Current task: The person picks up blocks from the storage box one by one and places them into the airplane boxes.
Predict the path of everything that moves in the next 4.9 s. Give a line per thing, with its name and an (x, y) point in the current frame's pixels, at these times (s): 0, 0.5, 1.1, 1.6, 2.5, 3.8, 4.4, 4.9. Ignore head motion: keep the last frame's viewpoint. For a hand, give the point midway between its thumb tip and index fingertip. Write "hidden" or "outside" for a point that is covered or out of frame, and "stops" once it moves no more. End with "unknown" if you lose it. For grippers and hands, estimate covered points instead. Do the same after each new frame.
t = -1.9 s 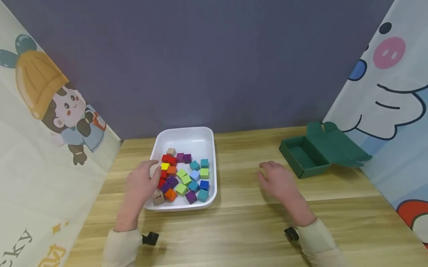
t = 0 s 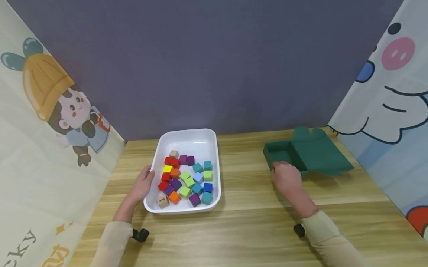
green cardboard box with lid: (300, 155) (288, 159) (275, 160) (268, 161) (263, 160) stops
red cube block: (176, 163) (176, 163) (176, 163) (176, 163) (176, 163) hidden (181, 153) (228, 144)
right hand: (279, 173) (262, 176) (251, 180) (245, 183) (242, 182) (174, 162) (181, 155) (228, 145)

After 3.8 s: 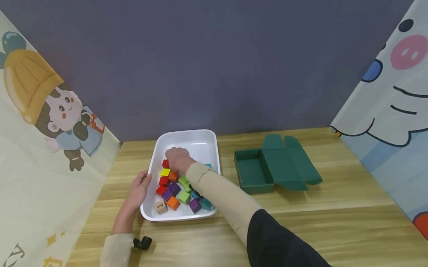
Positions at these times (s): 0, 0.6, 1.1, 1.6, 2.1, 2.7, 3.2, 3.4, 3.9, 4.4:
red cube block: hidden (179, 157) (229, 147) (240, 155) (240, 157) (239, 162) stops
right hand: (172, 165) (180, 159) (229, 148) (242, 156) (241, 159) (244, 157) (241, 157) (241, 158) (227, 155) (172, 166)

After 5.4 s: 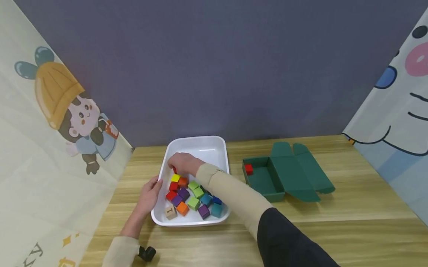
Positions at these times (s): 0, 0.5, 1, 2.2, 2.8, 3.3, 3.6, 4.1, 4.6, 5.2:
red cube block: (175, 169) (193, 171) (238, 163) (257, 164) stops
right hand: (176, 173) (193, 176) (238, 167) (258, 167) (259, 170) (268, 170) (267, 170) (264, 170) (262, 166) (220, 177)

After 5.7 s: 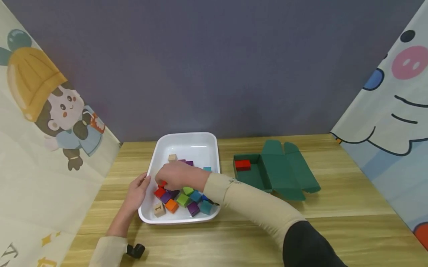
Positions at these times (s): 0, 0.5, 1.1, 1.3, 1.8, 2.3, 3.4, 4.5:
red cube block: (163, 184) (162, 184) (161, 185) (162, 182) (194, 172) (242, 157) (253, 161) (254, 165)
right hand: (164, 189) (162, 187) (163, 189) (162, 187) (194, 176) (242, 159) (256, 164) (259, 165)

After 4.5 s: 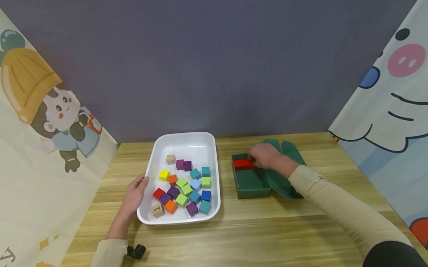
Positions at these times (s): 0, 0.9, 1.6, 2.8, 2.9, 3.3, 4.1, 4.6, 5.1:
plain wooden cube block: (171, 159) (171, 159) (171, 159) hidden hidden hidden (200, 147) (240, 157) (241, 166)
right hand: (257, 164) (248, 167) (187, 180) (169, 162) (170, 161) (170, 159) (200, 152) (241, 160) (244, 170)

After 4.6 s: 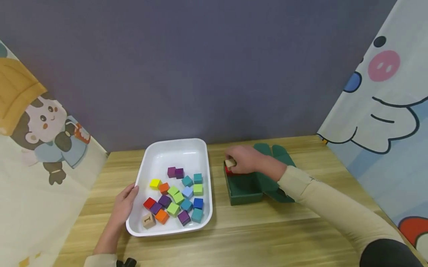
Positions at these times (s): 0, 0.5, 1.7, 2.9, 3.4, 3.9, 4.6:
plain wooden cube block: (230, 162) (231, 172) (231, 176) stops
red cube block: (149, 203) (149, 203) (149, 203) hidden hidden hidden (165, 201)
right hand: (232, 166) (235, 176) (234, 180) (152, 216) (147, 209) (146, 209) (165, 203)

